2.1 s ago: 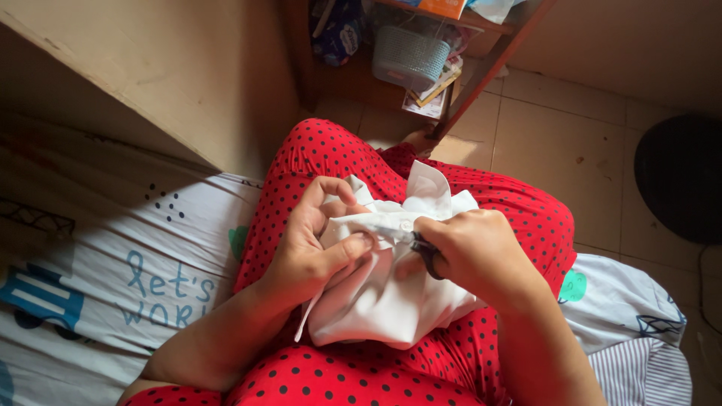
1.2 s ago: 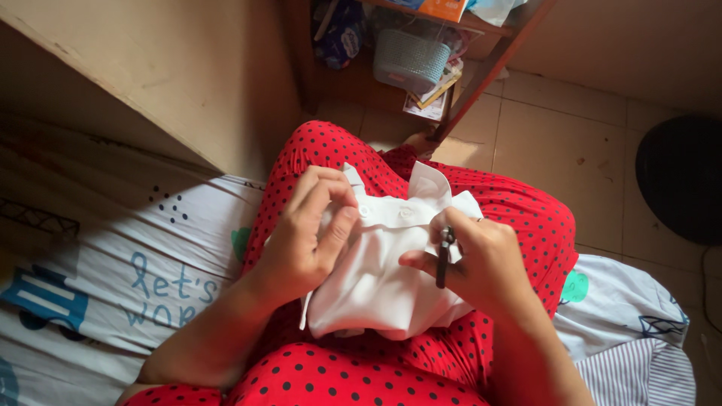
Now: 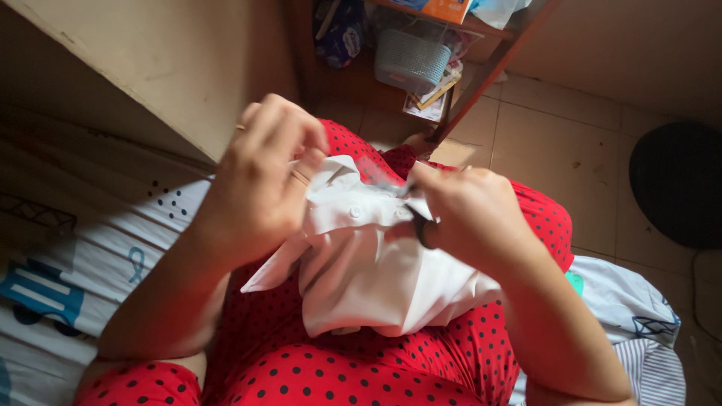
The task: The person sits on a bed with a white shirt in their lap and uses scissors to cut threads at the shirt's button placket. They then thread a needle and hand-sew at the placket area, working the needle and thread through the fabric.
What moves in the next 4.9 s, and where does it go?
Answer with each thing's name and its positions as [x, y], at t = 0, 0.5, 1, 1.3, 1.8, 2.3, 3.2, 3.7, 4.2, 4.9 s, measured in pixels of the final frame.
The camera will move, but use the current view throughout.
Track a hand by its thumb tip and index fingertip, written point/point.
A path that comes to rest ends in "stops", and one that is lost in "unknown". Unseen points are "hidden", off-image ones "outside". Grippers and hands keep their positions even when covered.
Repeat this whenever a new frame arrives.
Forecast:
white collared shirt: [381, 257] [374, 252] [392, 247] [396, 253] [395, 249] [396, 249] [393, 249] [392, 250] [395, 251] [398, 252]
black-handled scissors: [406, 197] [463, 181] [524, 200] [526, 214] [507, 212] [481, 271] [423, 293] [417, 289] [455, 323] [498, 254]
left hand: [318, 151]/[314, 148] [351, 155]/[354, 127] [329, 181]/[335, 209] [379, 231]/[382, 236] [371, 249]/[381, 243] [367, 230]/[371, 241] [346, 225]/[377, 245] [345, 224]/[382, 240] [365, 236]/[372, 251] [373, 248]/[378, 245]
right hand: [393, 231]/[415, 188] [392, 222]/[425, 202] [468, 233]/[485, 213] [467, 254]/[484, 230] [447, 242]/[467, 223] [446, 285]/[465, 241] [466, 351]/[426, 337] [453, 340]/[419, 330] [466, 391]/[437, 332] [488, 275]/[482, 221]

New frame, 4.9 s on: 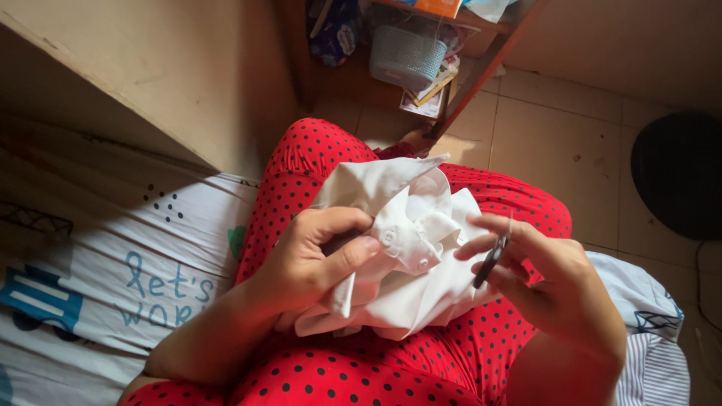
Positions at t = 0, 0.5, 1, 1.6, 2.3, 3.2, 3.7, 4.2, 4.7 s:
white collared shirt: [395, 250] [401, 251] [401, 267] [403, 259] [397, 257] [398, 258] [401, 258] [395, 243] [385, 248]
black-handled scissors: [496, 250] [531, 234] [466, 231] [522, 180] [427, 269] [415, 254] [440, 266] [486, 244] [505, 251]
left hand: [370, 247]/[375, 244] [390, 273]/[393, 264] [388, 263]/[383, 259] [378, 253]/[374, 245] [380, 245]/[375, 237] [388, 252]/[384, 248] [389, 250]/[386, 242] [405, 261]/[407, 245] [325, 207]/[325, 186]
right hand: [487, 272]/[479, 218] [463, 261]/[484, 218] [414, 242]/[449, 203] [459, 207]/[481, 182] [436, 317]/[424, 275] [413, 300]/[419, 258] [422, 283]/[425, 250] [414, 267]/[444, 226] [432, 269]/[466, 237]

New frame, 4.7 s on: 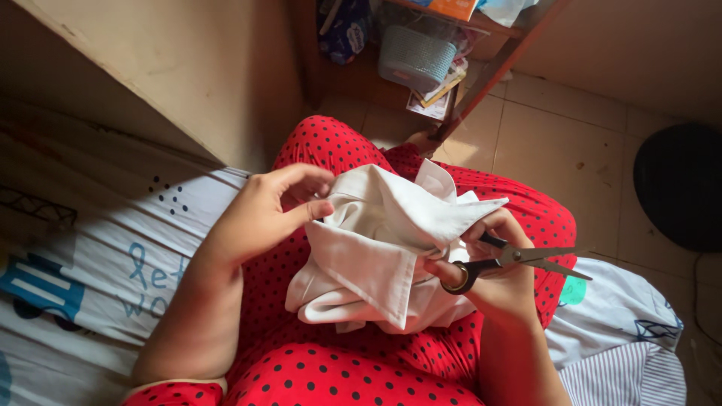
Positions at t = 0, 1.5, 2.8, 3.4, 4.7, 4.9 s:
white collared shirt: [389, 248] [387, 252] [391, 248] [361, 253] [375, 245] [375, 245]
black-handled scissors: [510, 256] [370, 174] [458, 159] [481, 232] [441, 41] outside
left hand: [330, 205]/[331, 185] [337, 175]/[334, 167] [349, 217]/[348, 217] [309, 182]/[360, 170] [449, 75]/[442, 92] outside
right hand: [436, 271]/[470, 240] [415, 192]/[399, 149] [466, 180]/[468, 170] [408, 256]/[443, 210] [460, 73]/[463, 69] outside

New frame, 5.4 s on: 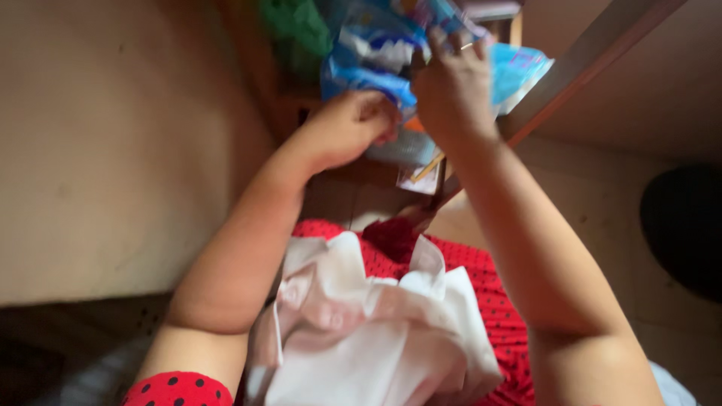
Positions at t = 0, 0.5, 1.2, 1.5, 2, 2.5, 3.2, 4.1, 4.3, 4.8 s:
white collared shirt: [372, 333] [366, 328] [389, 326] [381, 335] [382, 336] [387, 340] [384, 340] [384, 338] [382, 336] [388, 333]
left hand: [402, 115]/[403, 128] [339, 398]/[325, 378] [375, 358]/[386, 343] [366, 357]/[378, 331] [399, 382]/[381, 356] [386, 380]/[382, 371] [379, 370]/[376, 358] [371, 363]/[370, 355] [369, 356]/[371, 347] [383, 368]/[386, 356]
right hand: [414, 83]/[415, 57] [346, 340]/[344, 316] [420, 341]/[417, 325] [383, 359]/[396, 345] [407, 366]/[405, 362] [412, 378]/[412, 378] [412, 372]/[419, 373] [397, 362]/[408, 351] [396, 354]/[398, 337] [410, 336]/[409, 332]

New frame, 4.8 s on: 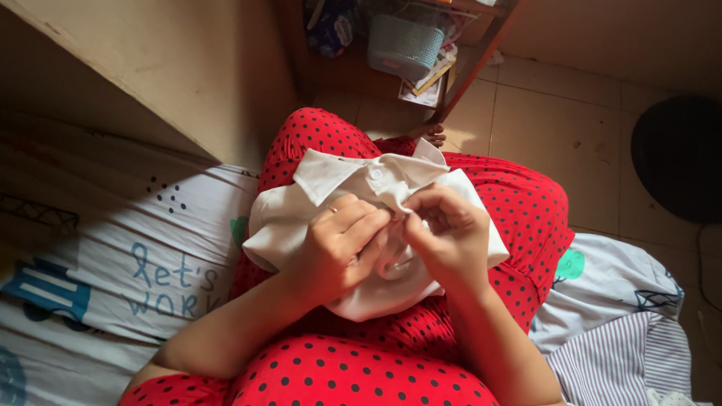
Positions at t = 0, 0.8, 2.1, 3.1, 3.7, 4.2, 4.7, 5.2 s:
left hand: [383, 233]/[387, 216] [381, 228]/[378, 221] [383, 248]/[383, 233] [385, 251]/[392, 221] [389, 245]/[385, 228] [368, 249]/[367, 235] [345, 209]/[371, 194] [403, 50]/outside
right hand: [408, 217]/[408, 211] [414, 238]/[414, 219] [405, 241]/[401, 244] [411, 237]/[380, 227] [406, 236]/[384, 232] [404, 223]/[407, 215] outside outside

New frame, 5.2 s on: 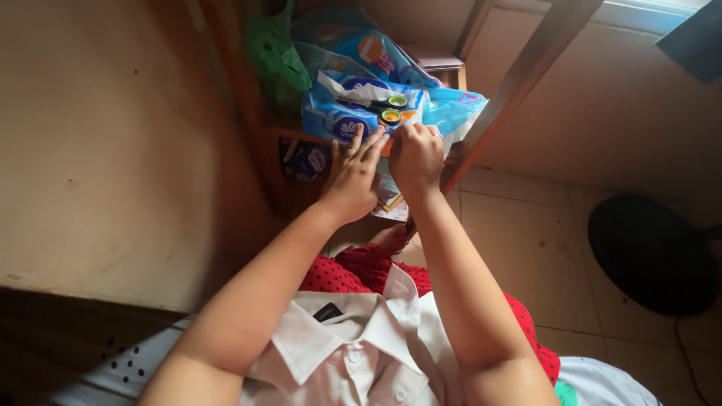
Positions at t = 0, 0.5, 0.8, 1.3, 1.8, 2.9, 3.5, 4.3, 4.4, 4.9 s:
white collared shirt: [355, 350] [355, 350] [355, 350] [355, 350] [355, 350] [355, 350] [355, 350] [359, 373] [359, 387] [363, 397]
needle with white thread: [397, 131] [403, 171] [443, 243] [423, 329] [415, 329] [563, 340] [426, 356] outside outside outside
left hand: [372, 179]/[391, 125] [406, 194]/[405, 150] [413, 276]/[418, 268] [318, 313]/[335, 312] [297, 288]/[309, 292] [287, 362]/[284, 350] [340, 386]/[341, 374] [353, 402]/[351, 386] outside outside
right hand: [393, 124]/[392, 124] [409, 173]/[408, 164] [478, 241]/[477, 234] [453, 317]/[453, 314] [428, 317]/[424, 314] [611, 312]/[618, 298] [437, 356]/[438, 352] [388, 404]/outside outside outside

